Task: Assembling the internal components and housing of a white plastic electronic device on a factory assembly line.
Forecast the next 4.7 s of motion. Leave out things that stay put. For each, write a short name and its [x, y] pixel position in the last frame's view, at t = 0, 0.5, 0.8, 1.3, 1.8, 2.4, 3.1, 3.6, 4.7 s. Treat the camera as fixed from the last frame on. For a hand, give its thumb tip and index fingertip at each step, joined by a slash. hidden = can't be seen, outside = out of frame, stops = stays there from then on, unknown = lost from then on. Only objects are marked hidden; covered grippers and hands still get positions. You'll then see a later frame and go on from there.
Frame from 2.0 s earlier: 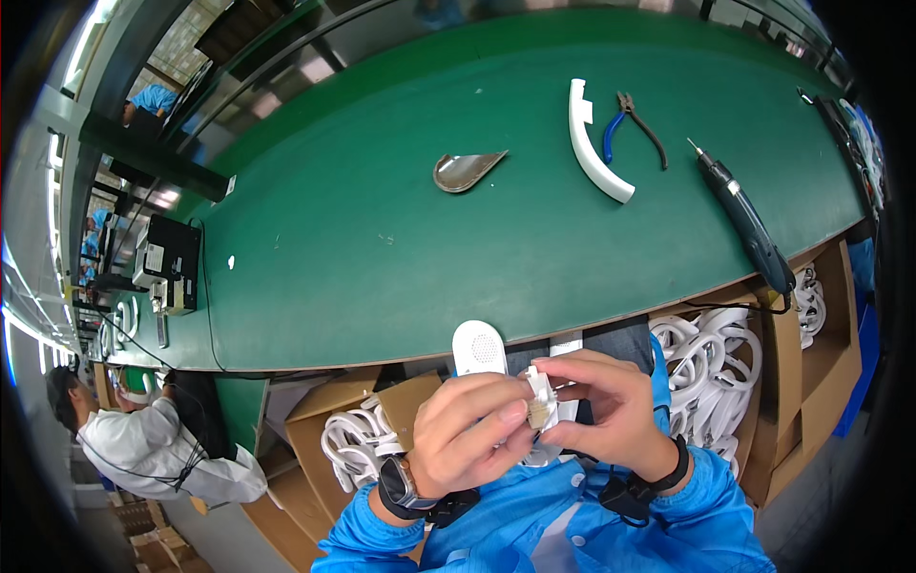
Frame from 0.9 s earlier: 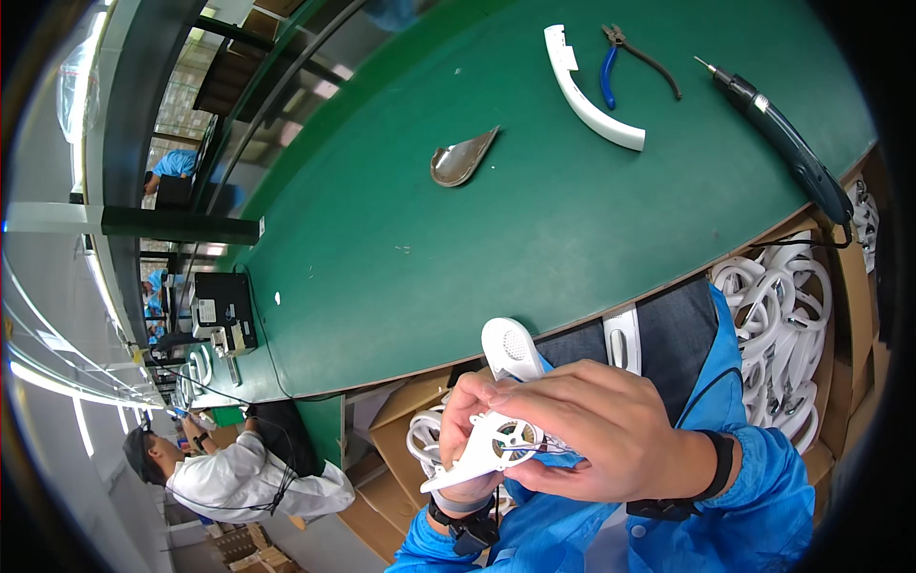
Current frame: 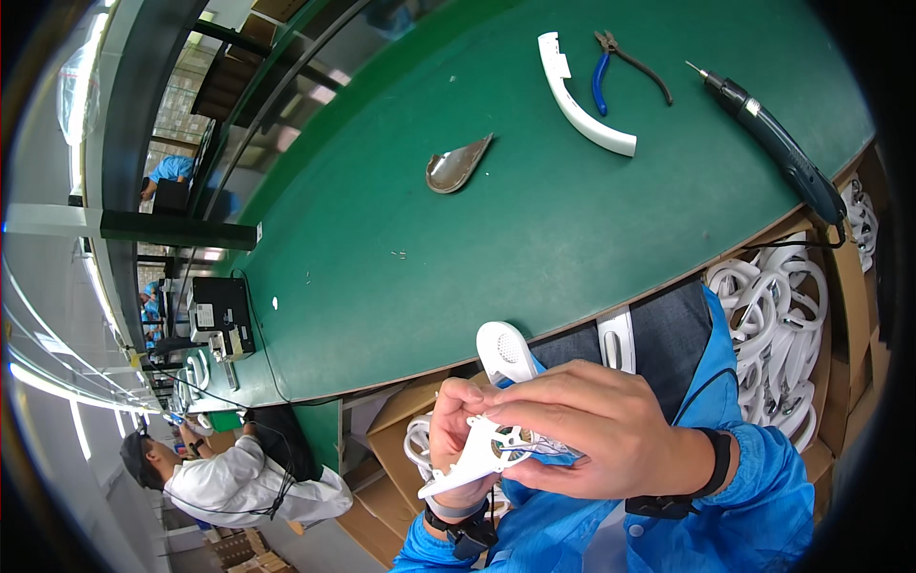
white teardrop-shaped fan module: [487, 450] [490, 446] [492, 445] [493, 444] [495, 446] [539, 421] [708, 311] [785, 289] hidden
white curved neck fan body: [515, 367] [515, 367] [515, 367] [515, 367] [515, 367] [515, 367] [607, 388] [645, 385] [802, 354]
left hand: [478, 452]/[473, 393] [491, 450]/[478, 391] [475, 424]/[471, 393] [491, 443]/[472, 392] [501, 437]/[476, 401] [462, 418]/[464, 407] [612, 455]/[620, 421] [640, 479]/[665, 404] [598, 493]/[623, 395]
right hand: [520, 465]/[499, 412] [522, 463]/[505, 411] [524, 460]/[506, 407] [525, 459]/[509, 404] [528, 462]/[507, 405] [562, 439]/[543, 365] [695, 338]/[705, 268] [782, 319]/[781, 233] unknown

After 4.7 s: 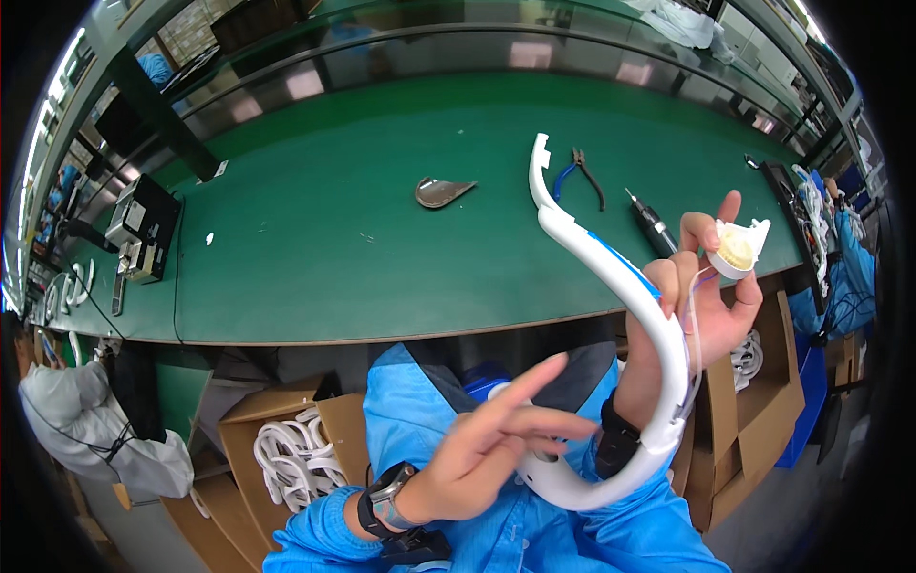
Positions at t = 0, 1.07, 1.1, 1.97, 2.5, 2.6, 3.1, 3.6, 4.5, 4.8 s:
white teardrop-shaped fan module: [736, 246] [689, 206] [687, 212] [688, 322] [686, 315] [688, 316] [685, 317] [714, 304] [683, 291] [701, 313]
white curved neck fan body: [668, 375] [597, 342] [593, 350] [560, 401] [577, 403] [576, 402] [573, 407] [578, 409] [587, 410] [587, 409]
left hand: [518, 443]/[546, 356] [546, 470]/[572, 412] [544, 471]/[569, 418] [511, 488]/[525, 475] [528, 499]/[540, 477] [527, 500]/[541, 479] [521, 501]/[535, 476] [522, 503]/[538, 474] [532, 518]/[549, 475] [529, 521]/[541, 477]
right hand: [750, 273]/[728, 189] [689, 217]/[694, 173] [684, 224]/[697, 178] [648, 332]/[726, 282] [648, 327]/[723, 276] [650, 326]/[724, 279] [647, 328]/[716, 280] [696, 333]/[731, 271] [726, 295]/[672, 250] [742, 317]/[691, 262]

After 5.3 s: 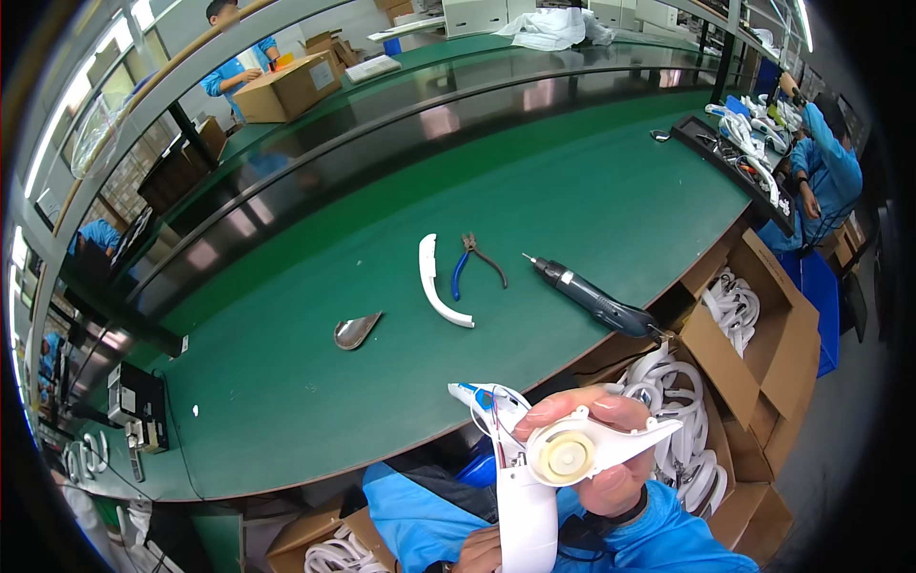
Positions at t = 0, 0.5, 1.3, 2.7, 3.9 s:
white teardrop-shaped fan module: [581, 450] [586, 455] [612, 427] [607, 439] [606, 436]
white curved neck fan body: [525, 494] [527, 494] [510, 488] [499, 489] [498, 488]
right hand: [609, 484]/[599, 398] [622, 489]/[612, 386] [675, 416]/[587, 351] [656, 402]/[544, 446] [658, 404]/[545, 446]

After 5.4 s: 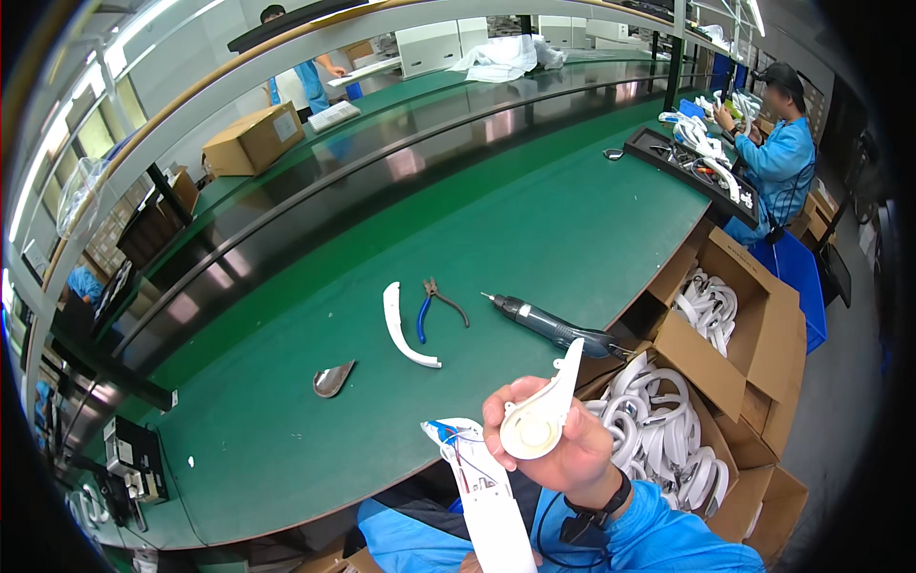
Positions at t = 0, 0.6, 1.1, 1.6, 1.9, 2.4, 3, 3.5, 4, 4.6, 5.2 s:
white teardrop-shaped fan module: [541, 415] [468, 412] [477, 402] [481, 399] [483, 398] [484, 397] [481, 397] [471, 407] [472, 404] [484, 356] [397, 321]
white curved neck fan body: [491, 509] [571, 475] [569, 474] [572, 472] [572, 472] [569, 473] [566, 475] [568, 475] [567, 474] [558, 458] [431, 473]
left hand: outside/[520, 558] outside/[552, 548] outside/[548, 551] outside/[547, 551] outside/[547, 552] outside/[546, 552] outside/[543, 553] outside/[543, 554] outside/[545, 554] outside/[543, 545] [438, 572]/[469, 515]
right hand: [585, 411]/[502, 383] [463, 380]/[466, 410] [481, 340]/[464, 405] [488, 333]/[468, 407] [487, 334]/[466, 404] [487, 334]/[467, 399] [482, 340]/[466, 401] [466, 366]/[464, 404] [470, 363]/[465, 400] [486, 297]/[450, 355] [402, 278]/[375, 324]

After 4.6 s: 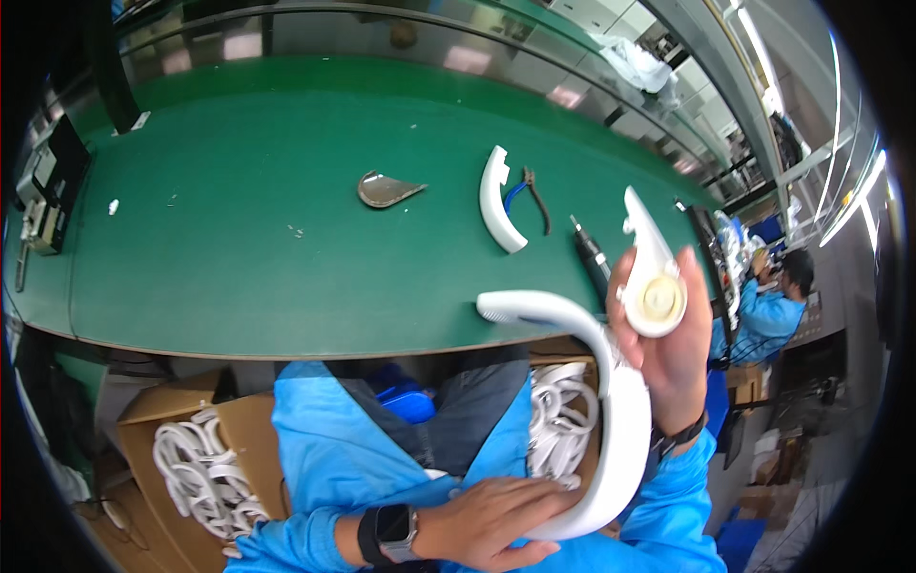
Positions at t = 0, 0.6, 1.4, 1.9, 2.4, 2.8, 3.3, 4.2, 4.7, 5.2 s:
white teardrop-shaped fan module: [653, 282] [607, 195] [590, 339] [478, 429] [466, 444] [524, 378] [578, 321] [547, 346] [540, 349] [556, 353]
white curved neck fan body: [624, 408] [559, 372] [560, 447] [532, 505] [522, 519] [550, 458] [533, 450] [453, 438] [441, 436] [476, 458]
left hand: [550, 546]/[568, 494] [527, 509]/[546, 438] [512, 565]/[526, 525] outside outside [502, 568]/[532, 542] [510, 553]/[531, 500] [456, 481]/[473, 436] [455, 483]/[466, 436] [440, 523]/[459, 481]
right hand: [688, 240]/[619, 260] [646, 169]/[578, 180] [624, 292]/[556, 329] [487, 384]/[441, 431] [479, 396]/[430, 448] [547, 331]/[500, 368] [592, 305]/[556, 310] [579, 323]/[529, 333] [573, 325]/[519, 336] [581, 327]/[533, 337]

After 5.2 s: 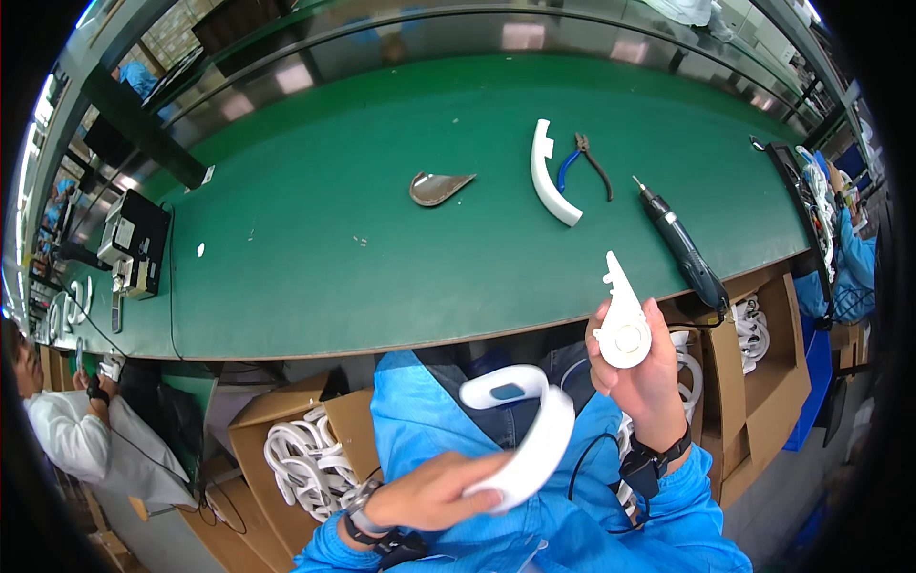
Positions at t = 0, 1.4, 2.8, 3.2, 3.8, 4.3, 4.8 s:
white teardrop-shaped fan module: [623, 324] [559, 348] [523, 359] [524, 353] [519, 360] [473, 386] [472, 390]
white curved neck fan body: [544, 437] [551, 461] [564, 443] stops
left hand: [498, 501]/[525, 460] [540, 498]/[549, 461] [512, 394]/[531, 345] [498, 383]/[527, 330] [510, 395]/[519, 346] [478, 411]/[465, 373] [470, 413]/[473, 374]
right hand: [649, 293]/[596, 309] [606, 328]/[538, 328] [555, 383]/[495, 338] [540, 383]/[507, 328] [523, 396]/[504, 338] [488, 435]/[502, 348] [484, 432]/[499, 357]

